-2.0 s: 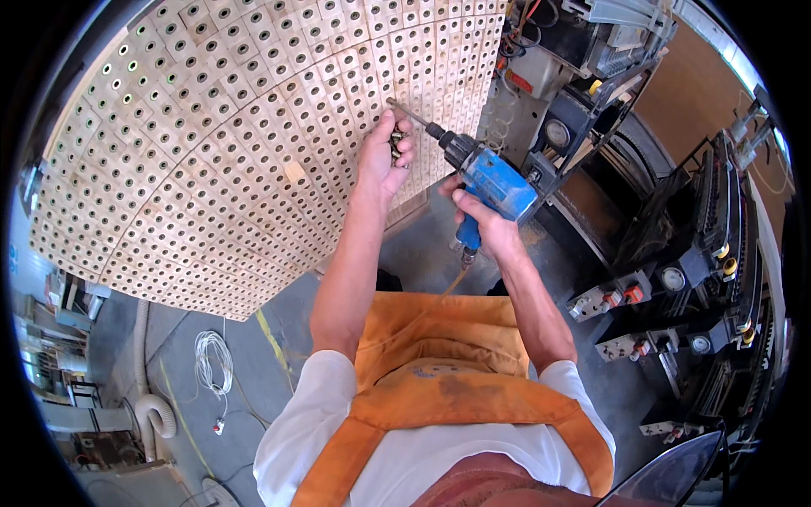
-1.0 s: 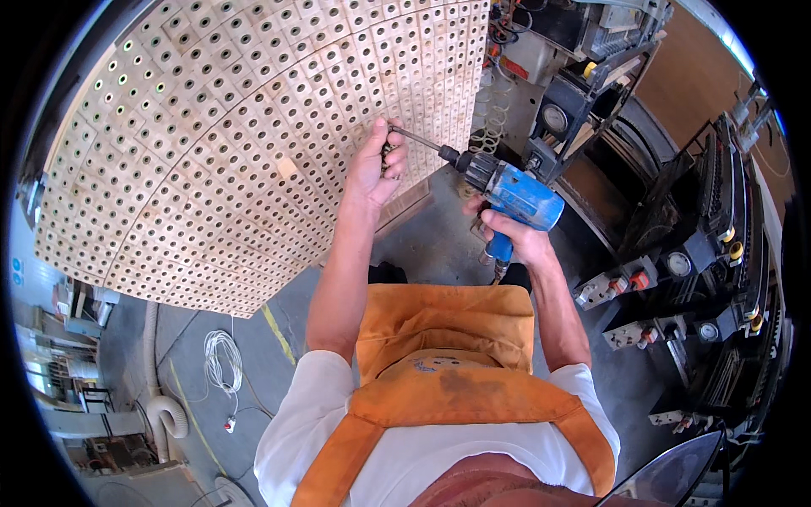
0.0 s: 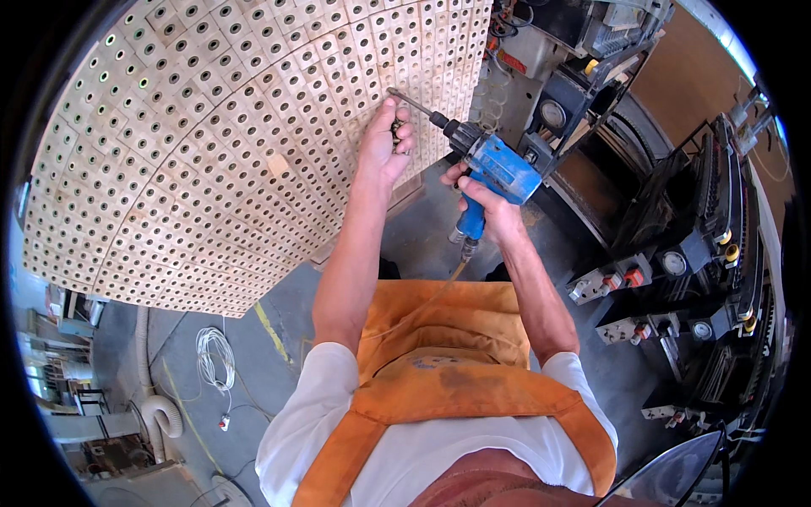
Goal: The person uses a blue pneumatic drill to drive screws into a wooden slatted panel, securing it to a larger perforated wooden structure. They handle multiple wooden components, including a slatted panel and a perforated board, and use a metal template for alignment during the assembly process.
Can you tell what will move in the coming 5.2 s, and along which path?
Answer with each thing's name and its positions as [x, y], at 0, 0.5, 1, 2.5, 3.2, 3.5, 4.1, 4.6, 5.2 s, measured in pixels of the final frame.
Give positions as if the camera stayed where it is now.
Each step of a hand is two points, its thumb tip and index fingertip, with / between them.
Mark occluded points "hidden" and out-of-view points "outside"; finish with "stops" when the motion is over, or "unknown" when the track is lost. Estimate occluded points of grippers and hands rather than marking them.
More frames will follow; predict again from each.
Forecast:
blue pneumatic drill: [495, 166] [482, 163] [482, 161] [490, 210] [485, 148] [479, 147] [527, 180] [495, 157] [485, 151]
handful of small metal screws: [397, 131] [407, 211] [416, 237] [394, 132] [398, 162] [402, 176] [410, 137] [404, 138] [401, 154]
left hand: [389, 101]/[398, 100] [406, 186]/[413, 187] [413, 213]/[424, 213] [399, 98]/[410, 106] [399, 136]/[411, 140] [404, 147]/[415, 152] [412, 102]/[425, 108] [408, 111]/[420, 110] [406, 129]/[418, 124]
right hand: [463, 179]/[459, 165] [450, 178]/[448, 169] [451, 178]/[447, 168] [473, 213]/[476, 192] [455, 166]/[453, 158] [450, 165]/[449, 153] [498, 200]/[495, 184] [463, 173]/[461, 164] [460, 170]/[458, 158]

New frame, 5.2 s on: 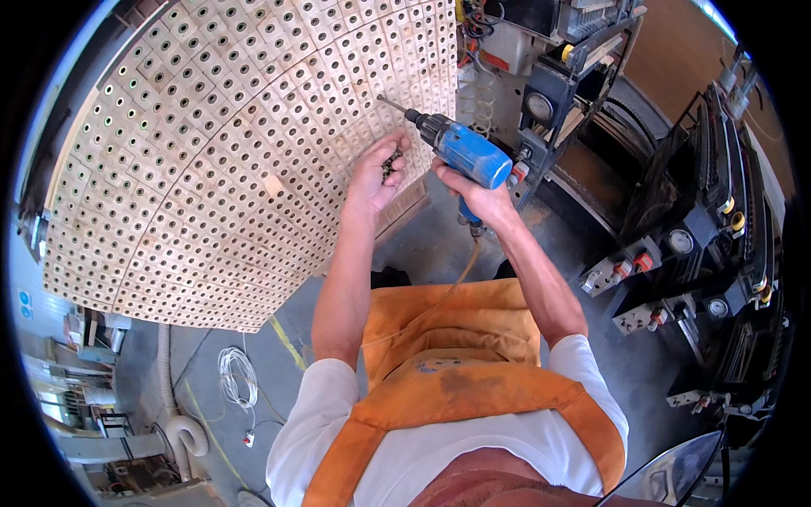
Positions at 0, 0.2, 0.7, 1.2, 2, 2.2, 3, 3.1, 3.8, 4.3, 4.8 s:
blue pneumatic drill: [465, 152] [489, 169] [500, 169] [472, 143] [509, 173] [524, 172] [487, 149] [487, 144] [484, 148] [516, 179] [514, 185]
handful of small metal screws: [389, 165] [375, 148] [389, 129] [411, 174] [384, 149] [398, 146] [398, 128] [408, 149] [398, 173] [390, 150] [401, 152]
left hand: [391, 140]/[402, 134] [376, 122]/[387, 120] [384, 100]/[400, 105] [411, 152]/[422, 155] [386, 122]/[398, 121] [397, 115]/[411, 120] [394, 105]/[409, 106] [409, 124]/[422, 126] [397, 150]/[410, 147] [396, 122]/[407, 120] [405, 121]/[414, 128]
right hand: [442, 173]/[440, 162] [461, 189]/[457, 176] [470, 188]/[465, 177] [445, 163]/[442, 154] [482, 192]/[478, 178] [497, 193]/[491, 180] [458, 168]/[454, 157] [461, 163]/[457, 153] [460, 170]/[457, 156] [493, 202]/[487, 188] [490, 205]/[487, 187]

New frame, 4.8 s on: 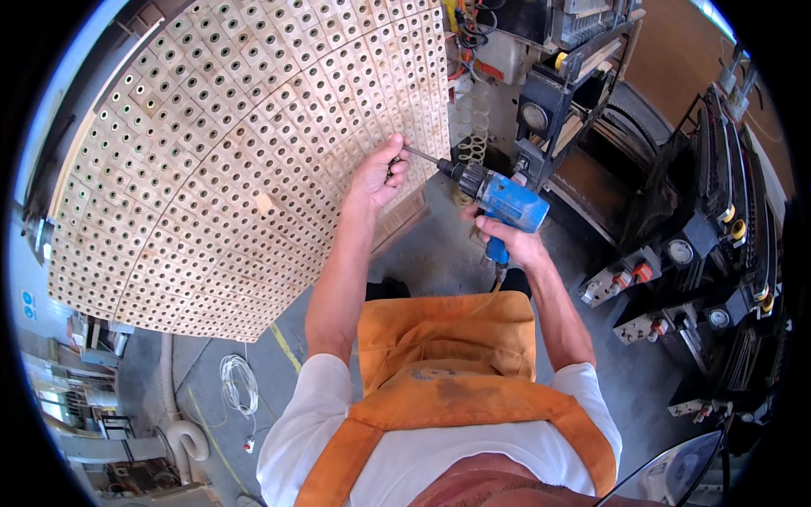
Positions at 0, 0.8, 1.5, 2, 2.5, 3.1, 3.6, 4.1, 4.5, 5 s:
blue pneumatic drill: [504, 199] [483, 148] [465, 142] [502, 169] [498, 174] [483, 159] [474, 152] [519, 167] [493, 155] [484, 145]
handful of small metal screws: [392, 166] [386, 132] [406, 181] [378, 150] [395, 137] [395, 133] [401, 169] [398, 145] [407, 124] [418, 205]
left hand: [395, 135]/[405, 142] [381, 103]/[393, 97] [408, 159]/[420, 163] [380, 123]/[393, 124] [397, 110]/[408, 116] [393, 107]/[407, 104] [406, 144]/[416, 144] [398, 115]/[411, 118] [402, 95]/[416, 100] [420, 178]/[431, 182]
right hand: [479, 219]/[477, 201] [454, 168]/[450, 155] [441, 165]/[440, 153] [472, 191]/[469, 180] [473, 193]/[470, 183] [454, 174]/[452, 163] [450, 169]/[448, 159] [492, 189]/[487, 177] [468, 172]/[466, 161] [458, 164]/[457, 155]

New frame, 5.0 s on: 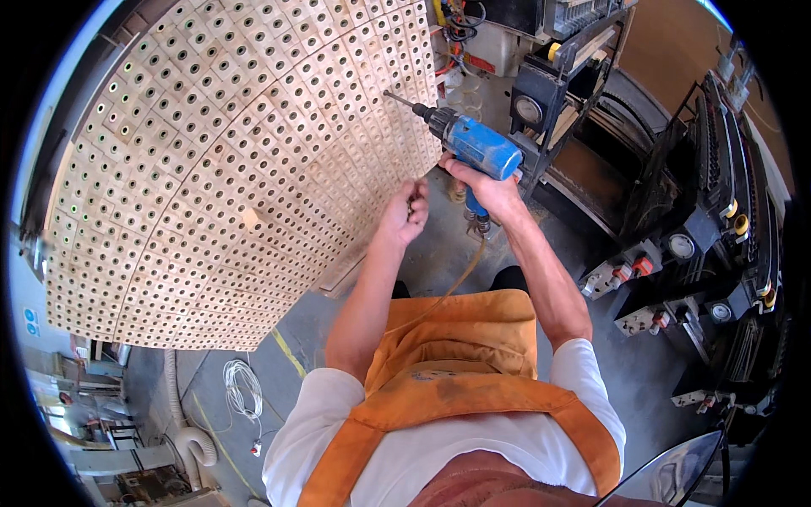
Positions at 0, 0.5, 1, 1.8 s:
blue pneumatic drill: [475, 144] [487, 158] [506, 197] [495, 173]
handful of small metal screws: [411, 207] [390, 225] [399, 213] [385, 133]
left hand: [411, 179]/[423, 183] [390, 202]/[399, 203] [402, 194]/[412, 191] [385, 101]/[400, 102]
right hand: [449, 165]/[447, 156] [462, 173]/[459, 166] [481, 216]/[478, 206] [463, 191]/[459, 177]

